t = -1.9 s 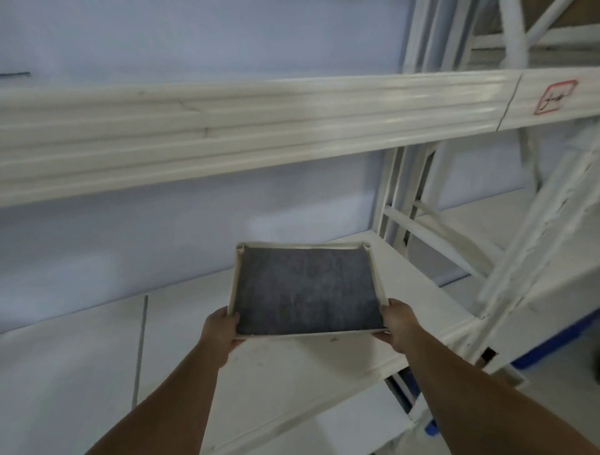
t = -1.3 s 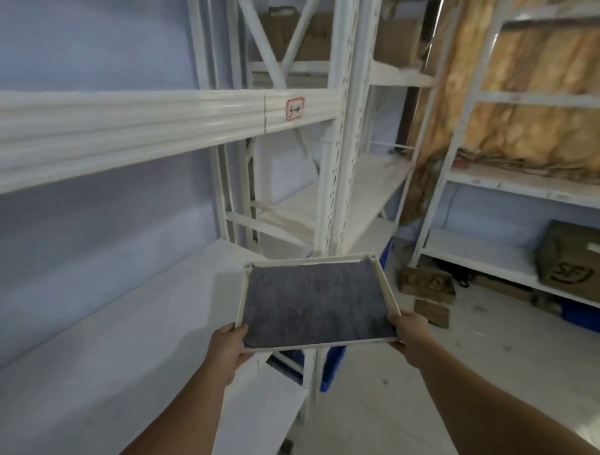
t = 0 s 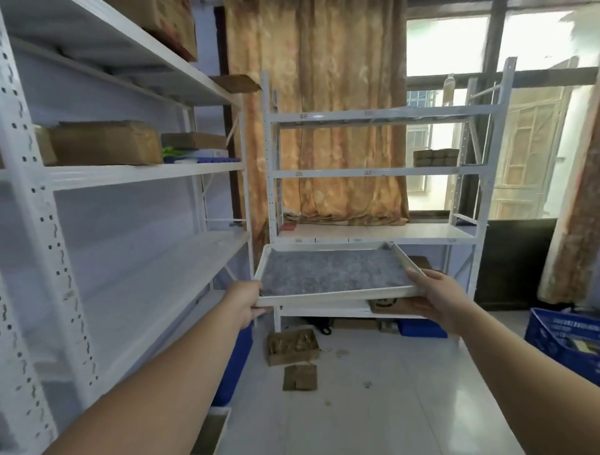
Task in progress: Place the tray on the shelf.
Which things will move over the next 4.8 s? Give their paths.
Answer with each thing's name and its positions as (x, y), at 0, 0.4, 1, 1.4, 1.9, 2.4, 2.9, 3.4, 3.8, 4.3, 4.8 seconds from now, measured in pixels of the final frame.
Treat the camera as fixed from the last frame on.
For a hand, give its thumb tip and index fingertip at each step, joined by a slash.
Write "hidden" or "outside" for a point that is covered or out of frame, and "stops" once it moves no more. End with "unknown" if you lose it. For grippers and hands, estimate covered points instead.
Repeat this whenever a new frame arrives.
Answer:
white tray with gray liner: (336, 273) (328, 239) (348, 222) (373, 205) (379, 198) (375, 183) (388, 171) (395, 165) (389, 159) (385, 158) (392, 159)
left hand: (264, 289)/(262, 281) (278, 240)/(279, 248) (308, 229)/(308, 229) (334, 212)/(331, 212) (344, 203)/(343, 204) (346, 191)/(348, 190) (361, 175)/(359, 176) (367, 169)/(367, 170) (365, 163)/(364, 164) (364, 159)/(362, 159) (368, 160)/(369, 161)
right hand: (405, 272)/(404, 273) (386, 245)/(390, 245) (393, 231)/(394, 231) (409, 212)/(410, 211) (410, 204)/(411, 204) (404, 189)/(405, 187) (412, 172)/(410, 176) (416, 170)/(415, 170) (409, 160)/(410, 162) stops

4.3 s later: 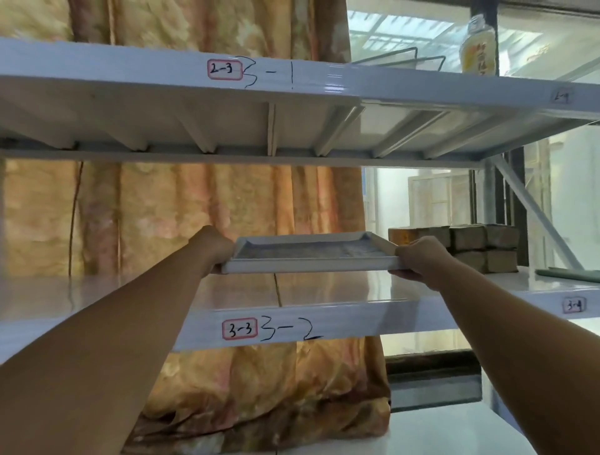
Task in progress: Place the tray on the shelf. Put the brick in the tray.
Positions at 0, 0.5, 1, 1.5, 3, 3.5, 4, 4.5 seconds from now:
white tray with gray liner: (309, 253) (305, 257) (303, 274) (312, 278) (295, 285) stops
brown cardboard brick: (423, 235) (423, 235) (423, 235) (423, 235) (434, 238) (388, 230) (303, 248) (283, 254)
brown cardboard brick: (467, 237) (467, 237) (467, 237) (467, 237) (467, 240) (455, 240) (453, 239) (444, 231)
left hand: (231, 254)/(227, 252) (257, 252)/(259, 256) (256, 268)/(258, 269) (265, 276)/(263, 278) (446, 224)/(439, 234) (407, 210)/(392, 217) (326, 232)/(307, 244) (306, 235)/(286, 245)
right hand: (392, 255)/(397, 256) (394, 254)/(399, 258) (399, 273)/(401, 271) (393, 267)/(398, 270) (448, 222)/(448, 230) (432, 241)/(435, 231) (440, 241)/(436, 232) (430, 228)/(440, 224)

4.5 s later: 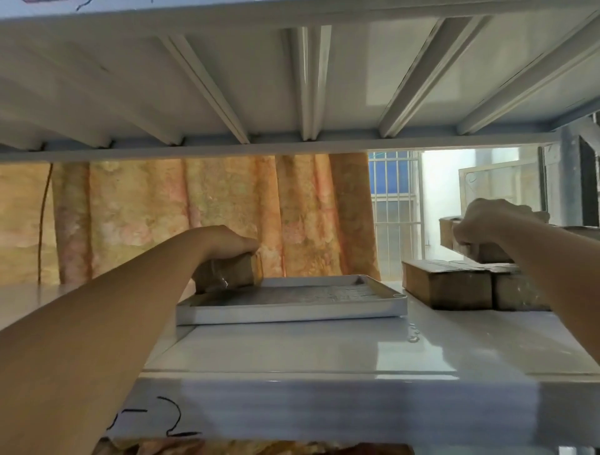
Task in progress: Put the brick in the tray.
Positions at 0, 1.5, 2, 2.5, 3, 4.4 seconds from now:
brown cardboard brick: (229, 272) (238, 286) (228, 288) (223, 288) (218, 289) (222, 279)
brown cardboard brick: (483, 240) (299, 280) (296, 285) (288, 279) (276, 287) (271, 281)
left hand: (259, 246)/(237, 259) (269, 255)/(243, 259) (255, 262)/(228, 266) (254, 257)/(229, 268) (241, 261)/(232, 274) (253, 275)/(253, 277)
right hand: (460, 234)/(478, 228) (265, 262)/(290, 259) (276, 292)/(291, 292) (249, 252)/(280, 255) (245, 255)/(272, 262) (275, 246)/(293, 254)

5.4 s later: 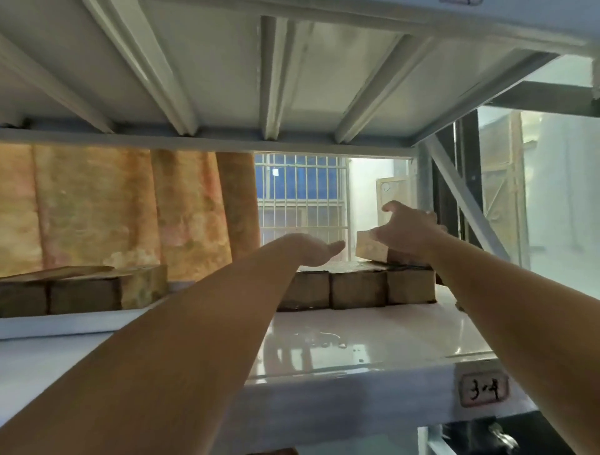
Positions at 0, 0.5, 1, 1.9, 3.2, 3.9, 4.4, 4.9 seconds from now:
brown cardboard brick: (389, 247) (384, 252) (383, 247) (329, 221) (213, 290) (207, 291) (203, 292) (192, 294)
brown cardboard brick: (305, 289) (303, 292) (295, 296) (269, 211) (97, 258) stops
left hand: (345, 241)/(318, 245) (325, 261)/(311, 266) (327, 276)/(303, 268) (280, 194)/(262, 177) (81, 235)/(70, 233) (80, 254)/(57, 222) (75, 252)/(53, 228) (70, 252)/(53, 230)
right hand: (375, 234)/(384, 209) (375, 243)/(389, 230) (373, 252)/(393, 229) (313, 212)/(333, 202) (114, 256)/(185, 269) (141, 272)/(160, 281) (151, 265)/(160, 271) (143, 261)/(156, 273)

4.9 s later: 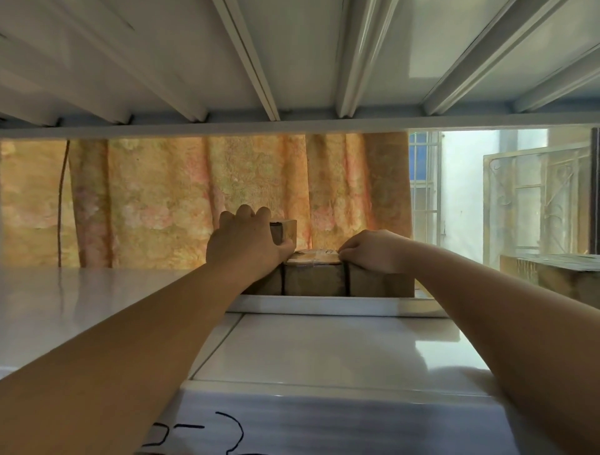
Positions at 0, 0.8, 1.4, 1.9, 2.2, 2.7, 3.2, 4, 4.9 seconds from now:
brown cardboard brick: (267, 239) (258, 240) (248, 235) stops
brown cardboard brick: (553, 279) (553, 279) (553, 279) (553, 279) (576, 288) (536, 278) (561, 239) (525, 233) (434, 200)
brown cardboard brick: outside outside outside outside outside outside outside outside (533, 222)
left hand: (291, 236)/(266, 214) (294, 218)/(296, 206) (429, 220)/(437, 226) outside/(549, 241) outside/(585, 250) outside/(550, 248) (597, 201)/(579, 221) (576, 213)/(520, 210) (475, 176)/(439, 175)
right hand: (343, 246)/(343, 258) (363, 226)/(371, 246) (509, 229)/(497, 242) outside outside outside outside outside (489, 201)/(512, 199)

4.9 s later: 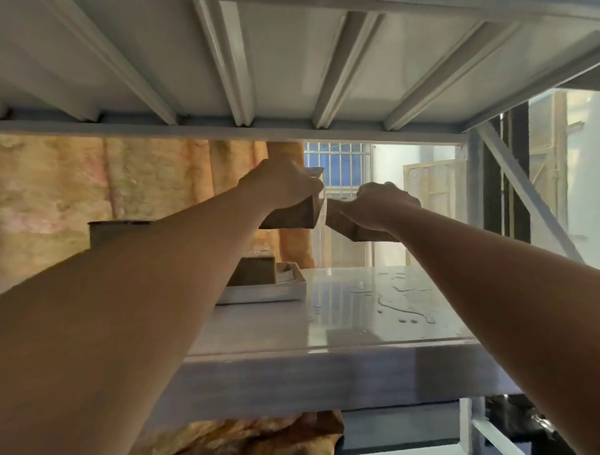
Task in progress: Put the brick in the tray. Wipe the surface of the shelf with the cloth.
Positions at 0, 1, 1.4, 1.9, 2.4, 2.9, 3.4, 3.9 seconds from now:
brown cardboard brick: (292, 202) (201, 240) (194, 242) (192, 241) (190, 238) (181, 237) stops
brown cardboard brick: (361, 220) (265, 227) (255, 236) (240, 239) stops
left hand: (318, 182)/(300, 180) (223, 212)/(202, 209) (219, 226)/(197, 220) (199, 237)/(193, 213) (196, 235)/(193, 207) (199, 241)/(207, 199) (218, 233)/(232, 191) (430, 268)/(428, 261)
right hand: (333, 203)/(359, 201) (241, 214)/(269, 204) (230, 219)/(260, 218) (208, 201)/(246, 231) (236, 212)/(247, 234) (225, 198)/(242, 222) (293, 241)/(285, 238) (450, 255)/(435, 267)

